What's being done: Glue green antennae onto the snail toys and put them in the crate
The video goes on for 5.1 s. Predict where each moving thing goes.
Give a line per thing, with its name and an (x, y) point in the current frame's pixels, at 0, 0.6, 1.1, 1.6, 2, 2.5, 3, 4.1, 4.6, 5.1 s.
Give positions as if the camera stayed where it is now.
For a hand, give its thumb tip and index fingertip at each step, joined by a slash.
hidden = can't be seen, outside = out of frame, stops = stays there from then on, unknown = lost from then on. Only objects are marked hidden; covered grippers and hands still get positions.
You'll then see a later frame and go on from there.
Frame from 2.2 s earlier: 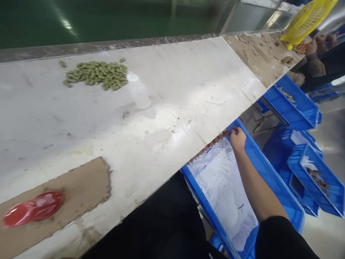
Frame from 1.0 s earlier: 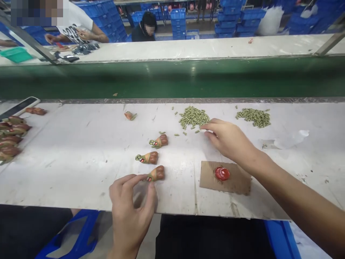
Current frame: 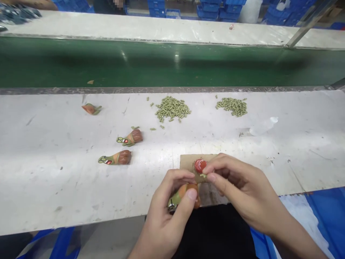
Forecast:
brown and green snail toy: (184, 196) (199, 202) (200, 207) (196, 196) (200, 194) (201, 196) (209, 214) (213, 233) (180, 188) (179, 190)
small green antenna piece: (203, 176) (214, 175) (212, 173) (211, 172) (209, 181) (208, 182) hidden hidden (177, 174) (177, 174)
left hand: (192, 186)/(195, 182) (205, 191)/(208, 189) (206, 201)/(204, 196) (199, 190)/(204, 189) (204, 190)/(207, 185) (207, 192)/(211, 183) (218, 216)/(223, 203) (221, 242)/(226, 232) (178, 185)/(176, 179) unknown
right hand: (207, 173)/(203, 177) (216, 173)/(211, 173) (209, 164)/(202, 169) (215, 169)/(208, 171) (212, 178)/(210, 178) (210, 180)/(206, 183) (217, 192)/(216, 186) (219, 202)/(228, 216) (239, 126)/(233, 119) (234, 117)/(226, 118)

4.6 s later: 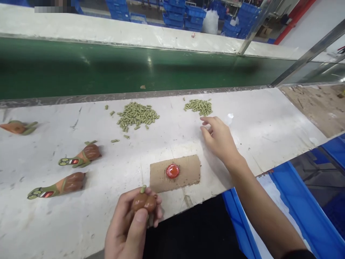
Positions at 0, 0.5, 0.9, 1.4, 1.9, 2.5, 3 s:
brown and green snail toy: (144, 206) (144, 209) (143, 211) (147, 213) (157, 206) (159, 203) (161, 207)
small green antenna piece: (143, 190) (142, 191) (142, 192) (142, 193) (151, 190) (154, 189) (157, 194)
small green antenna piece: hidden hidden (183, 168) (169, 203) hidden hidden (168, 192)
right hand: (204, 127)/(199, 121) (201, 119)/(195, 121) (183, 169)/(180, 170) (170, 204)/(166, 205) (176, 171)/(170, 178) (177, 174)/(171, 179) (171, 189)/(168, 191)

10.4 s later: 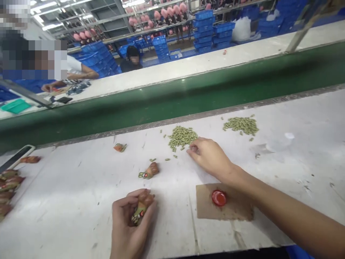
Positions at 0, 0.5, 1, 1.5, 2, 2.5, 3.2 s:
brown and green snail toy: (142, 206) (141, 211) outside (234, 258) (225, 258) (216, 252) (217, 237)
small green antenna piece: hidden hidden (214, 236) (243, 238) (223, 195) stops
left hand: (151, 201)/(135, 202) (147, 204)/(150, 197) (216, 230)/(235, 247) (258, 244)/(243, 244) (232, 253)/(238, 245) (223, 248)/(227, 243) (219, 234)/(226, 230)
right hand: (191, 151)/(191, 154) (193, 151)/(189, 153) (211, 242)/(211, 235) (244, 241)/(242, 235) (226, 195)/(221, 200) (225, 194)/(220, 201) (227, 195)/(224, 201)

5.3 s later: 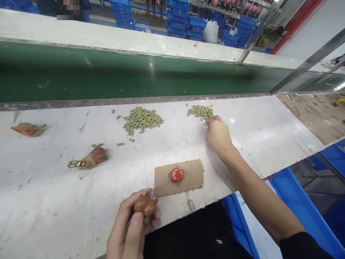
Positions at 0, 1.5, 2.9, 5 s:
brown and green snail toy: (144, 207) (157, 211) (165, 209) (247, 201)
small green antenna piece: (145, 193) (156, 191) (165, 194) hidden
left hand: (139, 206)/(143, 197) (172, 200)/(164, 198) (179, 207)/(174, 199) unknown
right hand: (214, 129)/(204, 129) (181, 190)/(175, 191) (181, 191)/(177, 194) (241, 197)/(243, 197)

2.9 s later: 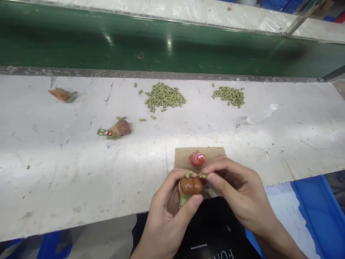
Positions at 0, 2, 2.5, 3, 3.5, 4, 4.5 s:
brown and green snail toy: (189, 189) (259, 195) (256, 193) hidden hidden hidden hidden
brown and green snail toy: (117, 129) (117, 129) (117, 129) (117, 129) (136, 167) (155, 193) (191, 190)
small green antenna piece: hidden hidden hidden hidden hidden (177, 121) (197, 172)
right hand: (206, 174)/(203, 176) (254, 191)/(255, 190) (261, 194)/(258, 195) (266, 155)/(258, 150) (180, 108)/(181, 108) (180, 123)/(178, 128) (201, 173)/(195, 175)

